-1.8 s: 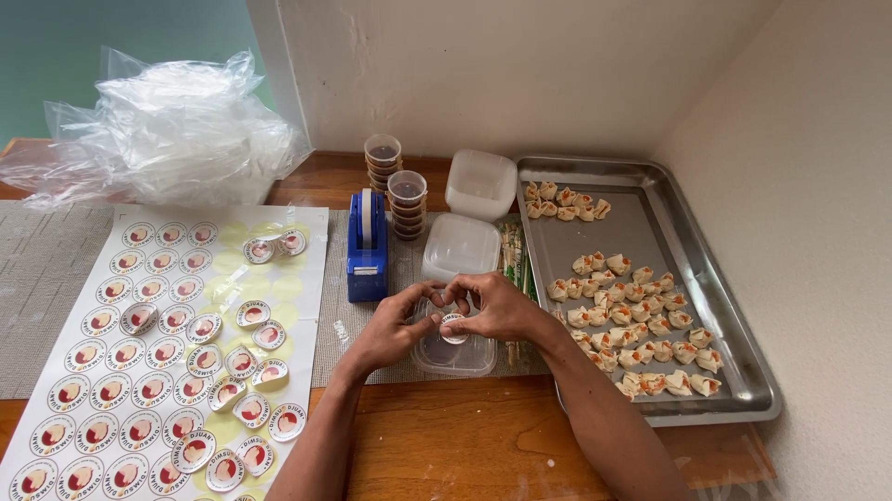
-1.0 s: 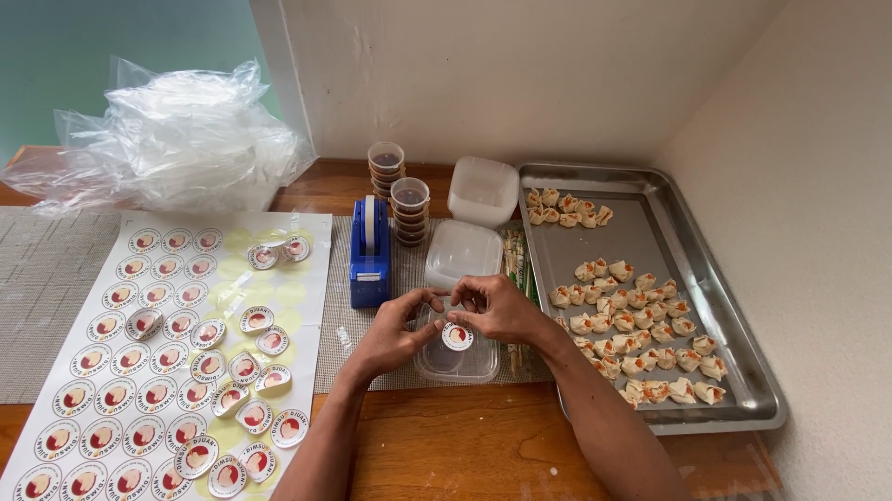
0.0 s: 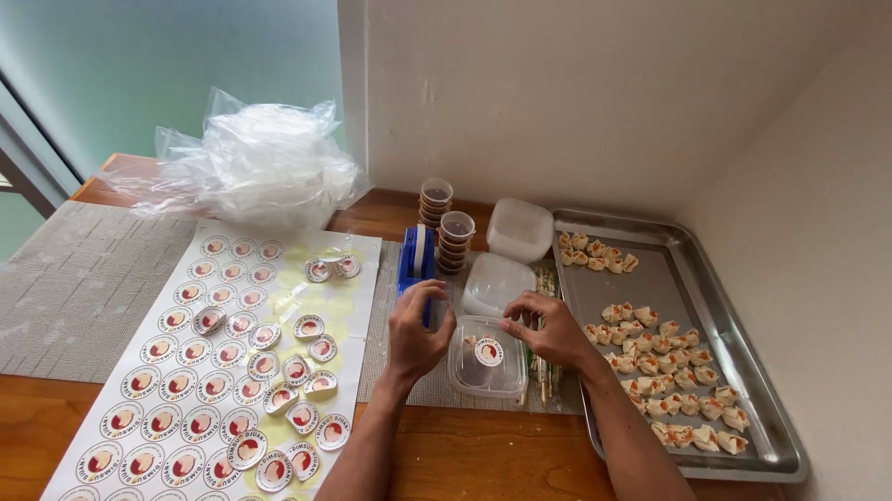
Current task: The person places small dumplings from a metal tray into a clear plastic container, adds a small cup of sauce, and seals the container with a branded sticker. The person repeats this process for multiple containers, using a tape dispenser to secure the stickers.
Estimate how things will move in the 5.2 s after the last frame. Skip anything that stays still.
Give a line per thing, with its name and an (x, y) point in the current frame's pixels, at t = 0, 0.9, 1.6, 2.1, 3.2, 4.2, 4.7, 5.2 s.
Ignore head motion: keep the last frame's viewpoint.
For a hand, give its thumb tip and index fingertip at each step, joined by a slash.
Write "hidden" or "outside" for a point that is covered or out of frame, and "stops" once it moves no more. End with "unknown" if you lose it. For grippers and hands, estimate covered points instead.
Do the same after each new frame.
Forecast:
left hand: (450, 308)/(448, 302) (439, 310)/(406, 277) (441, 308)/(405, 278) (442, 308)/(407, 279) (439, 308)/(409, 279) (421, 298)/(421, 298) (423, 290)/(426, 294) (428, 301)/(429, 306)
right hand: (502, 322)/(502, 316) (424, 294)/(418, 281) (421, 292)/(423, 277) (421, 288)/(428, 276) (428, 298)/(429, 282) (520, 286)/(519, 276) stops

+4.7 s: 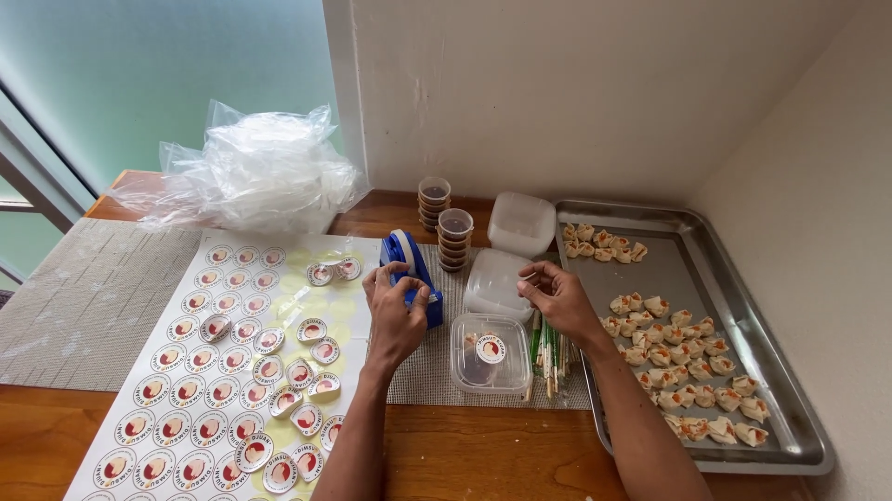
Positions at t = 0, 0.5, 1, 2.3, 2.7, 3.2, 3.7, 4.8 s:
left hand: (421, 290)/(425, 294) (426, 301)/(427, 306) (430, 307)/(429, 306) (422, 307)/(428, 303) (426, 302)/(428, 302) (468, 330)/(472, 322) (494, 361)/(497, 334) (471, 337)/(486, 321)
right hand: (520, 282)/(518, 274) (524, 283)/(523, 275) (527, 279)/(524, 275) (527, 282)/(525, 281) (525, 285)/(522, 283) (502, 325)/(500, 313) (501, 334)/(504, 327) (486, 341)/(490, 330)

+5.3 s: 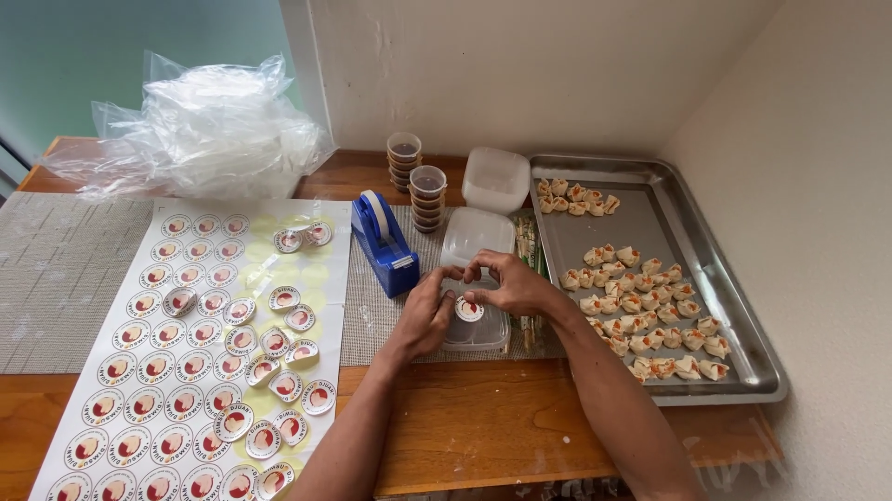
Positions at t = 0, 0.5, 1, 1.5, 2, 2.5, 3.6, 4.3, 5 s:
left hand: (450, 294)/(463, 278) (452, 293)/(463, 280) (456, 300)/(466, 287) (456, 301)/(467, 289) (455, 299)/(465, 288) (454, 299)/(464, 289) (453, 298)/(463, 287) (447, 290)/(453, 280) (400, 285)/(391, 257)
right hand: (463, 295)/(467, 285) (469, 296)/(475, 291) (478, 310)/(475, 297) (584, 372)/(579, 389) (612, 444)/(655, 464) (602, 439)/(638, 464) (617, 445)/(611, 452) (466, 303)/(461, 291) (398, 247)/(394, 255)

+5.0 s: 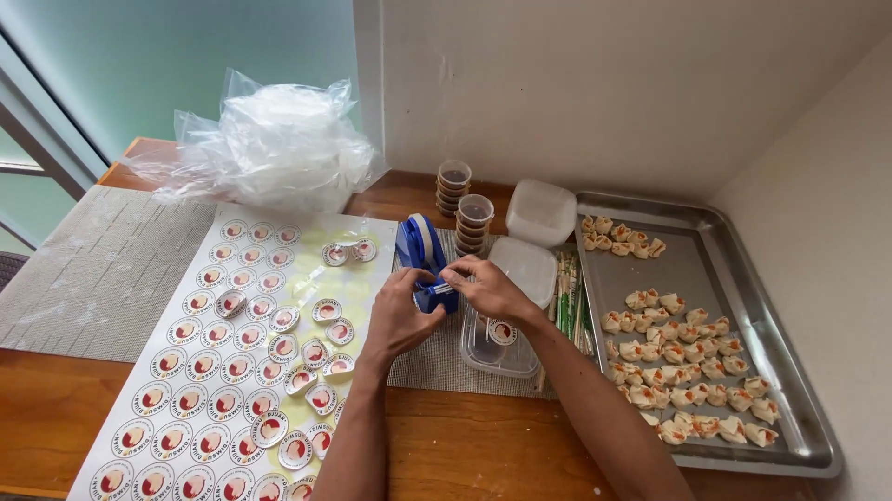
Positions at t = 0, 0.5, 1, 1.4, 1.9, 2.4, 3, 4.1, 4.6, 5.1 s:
strip of clear tape: hidden (438, 274) (440, 270) (451, 285) (458, 287) (500, 286) (503, 299) (500, 305) stops
left hand: (441, 308)/(435, 280) (448, 299)/(436, 283) (445, 296)/(435, 280) (446, 295)/(436, 278) (446, 294)/(436, 277) (501, 332)/(490, 286) (511, 340)/(489, 296) (512, 343)/(493, 295) (515, 349)/(497, 300) (515, 352)/(499, 302)
right hand: (444, 271)/(438, 278) (442, 269)/(439, 276) (446, 288)/(447, 291) (449, 290)/(447, 290) (459, 290)/(457, 291) (508, 286)/(500, 281) (507, 298)/(503, 288) (506, 307)/(503, 300) (511, 315)/(501, 282) (510, 315)/(503, 282)

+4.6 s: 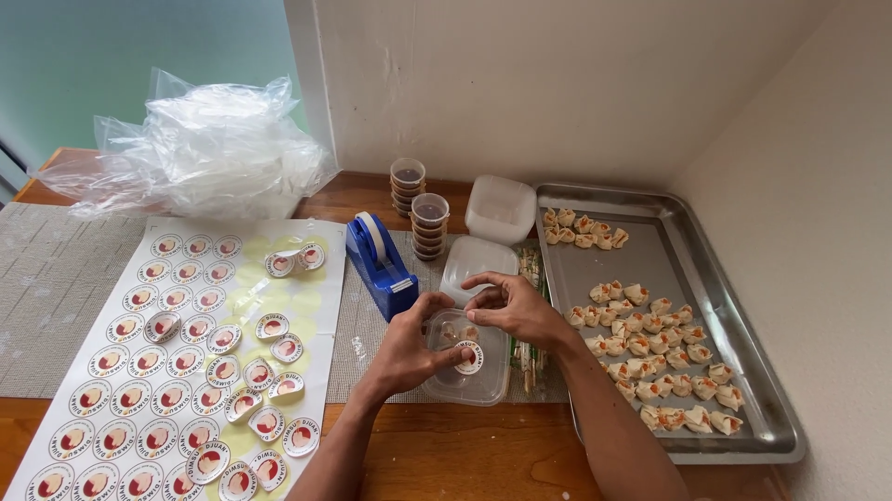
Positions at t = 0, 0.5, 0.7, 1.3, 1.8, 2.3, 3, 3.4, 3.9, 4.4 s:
strip of clear tape: hidden hidden hidden hidden hidden hidden hidden hidden (385, 274) (399, 297)
left hand: (473, 355)/(454, 305) (474, 358)/(456, 307) (475, 360)/(456, 308) (474, 357)/(454, 305) (474, 356)/(453, 303) (471, 354)/(451, 301) (465, 352)/(439, 301) (408, 303)/(387, 286) stops
right hand: (469, 319)/(459, 285) (469, 319)/(461, 285) (468, 314)/(461, 286) (472, 315)/(468, 309) (472, 315)/(467, 310) (469, 311)/(470, 320) (463, 315)/(454, 316) (405, 275)/(405, 268) (391, 279)/(394, 293) (398, 300)/(402, 305)

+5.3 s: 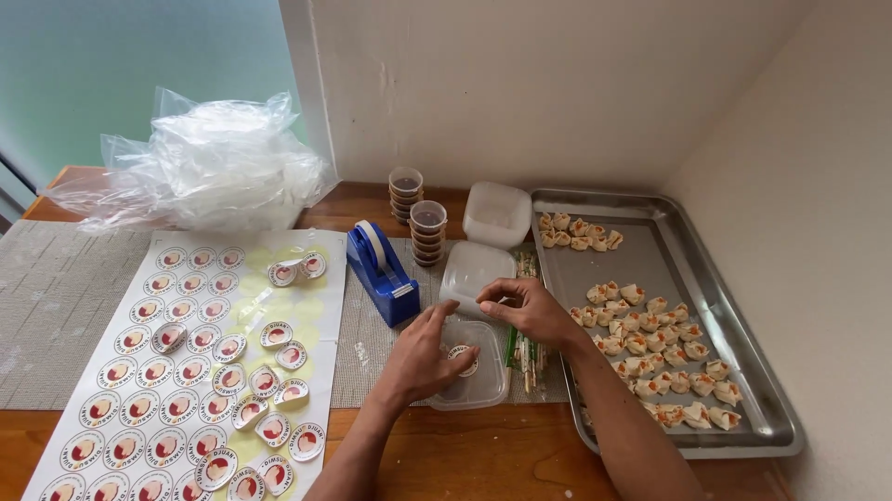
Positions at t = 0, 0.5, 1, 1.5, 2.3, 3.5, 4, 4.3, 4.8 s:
clear lidded plastic container with round sticker: (466, 366) (462, 369) (470, 368) (471, 369) (466, 343) (468, 345) (467, 346) (465, 345) (459, 366)
strip of clear tape: (470, 302) (469, 325) (473, 312) (471, 312) (473, 294) (472, 301) (471, 300) (470, 300) hidden
left hand: (472, 354)/(455, 302) (459, 325)/(450, 330) (449, 331)/(454, 343) (441, 311)/(455, 322) (455, 317)/(442, 300) (460, 329)/(442, 303) (459, 330)/(442, 301) (460, 326)/(443, 301) (457, 339)/(438, 324)
right hand: (480, 308)/(474, 301) (480, 329)/(466, 305) (480, 312)/(471, 281) (475, 313)/(469, 281) (484, 299)/(476, 294) (476, 307)/(477, 299) (478, 305)/(474, 308) (477, 305)/(471, 308) (472, 327)/(479, 335)

